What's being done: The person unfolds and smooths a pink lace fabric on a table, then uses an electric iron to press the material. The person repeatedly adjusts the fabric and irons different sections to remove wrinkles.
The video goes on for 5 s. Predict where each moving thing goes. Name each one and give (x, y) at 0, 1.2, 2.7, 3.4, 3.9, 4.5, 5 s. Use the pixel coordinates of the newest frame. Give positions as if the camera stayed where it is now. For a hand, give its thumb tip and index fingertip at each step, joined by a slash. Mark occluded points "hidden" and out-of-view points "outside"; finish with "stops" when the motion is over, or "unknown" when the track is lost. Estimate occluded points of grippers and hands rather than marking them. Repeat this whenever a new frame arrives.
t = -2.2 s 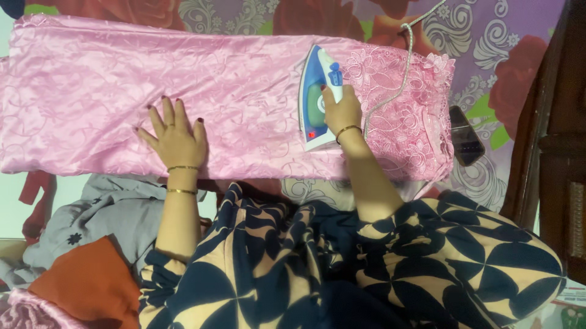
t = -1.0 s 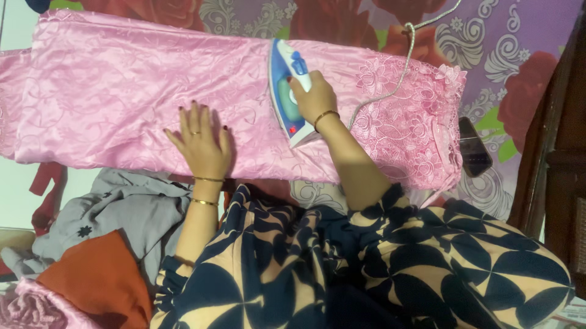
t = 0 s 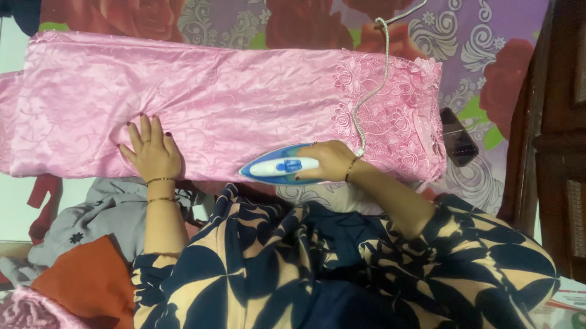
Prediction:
blue and white electric iron: (287, 166) (340, 117) (382, 16) (356, 17) stops
pink satin fabric with lace trim: (229, 111) (229, 111) (229, 111) (226, 115) (234, 114) (219, 118) (195, 120)
left hand: (168, 136)/(157, 117) (223, 142)/(212, 121) (221, 143)/(212, 121) (216, 139)/(207, 119) (219, 142)/(208, 122) (215, 135)/(217, 124) (224, 133)/(225, 124)
right hand: (299, 178)/(295, 158) (348, 105)/(355, 100) (389, 28)/(395, 5) (433, 136)/(439, 132) (418, 152)/(412, 144) (354, 153)/(364, 142) (316, 171)/(312, 153)

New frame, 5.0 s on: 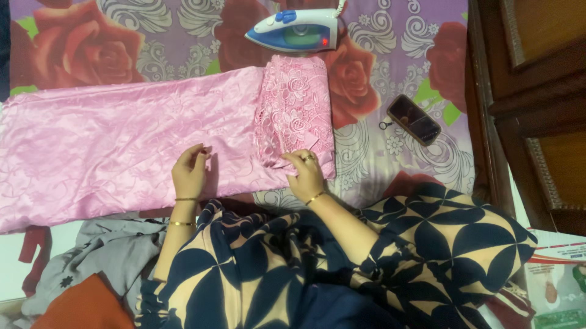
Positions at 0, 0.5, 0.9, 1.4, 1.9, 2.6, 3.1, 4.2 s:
pink satin fabric with lace trim: (174, 146) (183, 142) (187, 151) (186, 145) (178, 144) (194, 142) (193, 145) (205, 136)
left hand: (202, 154)/(203, 145) (276, 111)/(278, 114) (273, 120)/(244, 88) (254, 120)/(238, 101) (244, 144)/(240, 146) (284, 165)/(274, 146) (282, 167)/(278, 148) (305, 138)/(301, 111)
right hand: (291, 171)/(284, 155) (297, 182)/(287, 173) (287, 190)/(278, 182) (285, 191)/(277, 170) (307, 146)/(295, 133) (345, 178)/(345, 149) (347, 176)/(347, 153) (326, 132)/(336, 111)

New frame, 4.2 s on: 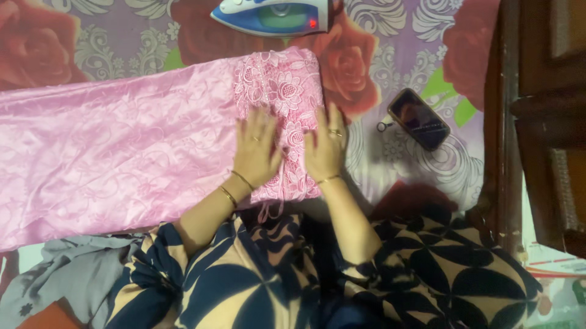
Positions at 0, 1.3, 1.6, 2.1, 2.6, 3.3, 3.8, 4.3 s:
blue and white electric iron: (274, 16) (274, 16) (274, 16) (274, 16) (274, 16) (258, 15) (280, 14) (272, 93)
pink satin fabric with lace trim: (160, 150) (127, 160) stops
small pink fabric tie with strings: (280, 183) (280, 183) (269, 180) (200, 224) (233, 63) (263, 131) stops
left hand: (282, 144)/(274, 113) (166, 169)/(166, 146) (187, 177)/(188, 149) (167, 186)/(169, 159) (189, 172)/(190, 143) (274, 234)/(287, 190) (269, 224)/(289, 192) (269, 227)/(289, 190)
right hand: (306, 135)/(317, 110) (288, 156)/(300, 137) (275, 168)/(274, 154) (205, 220)/(198, 221) (259, 37)/(245, 28) (276, 10)/outside (301, 20)/outside (277, 104)/(287, 81)

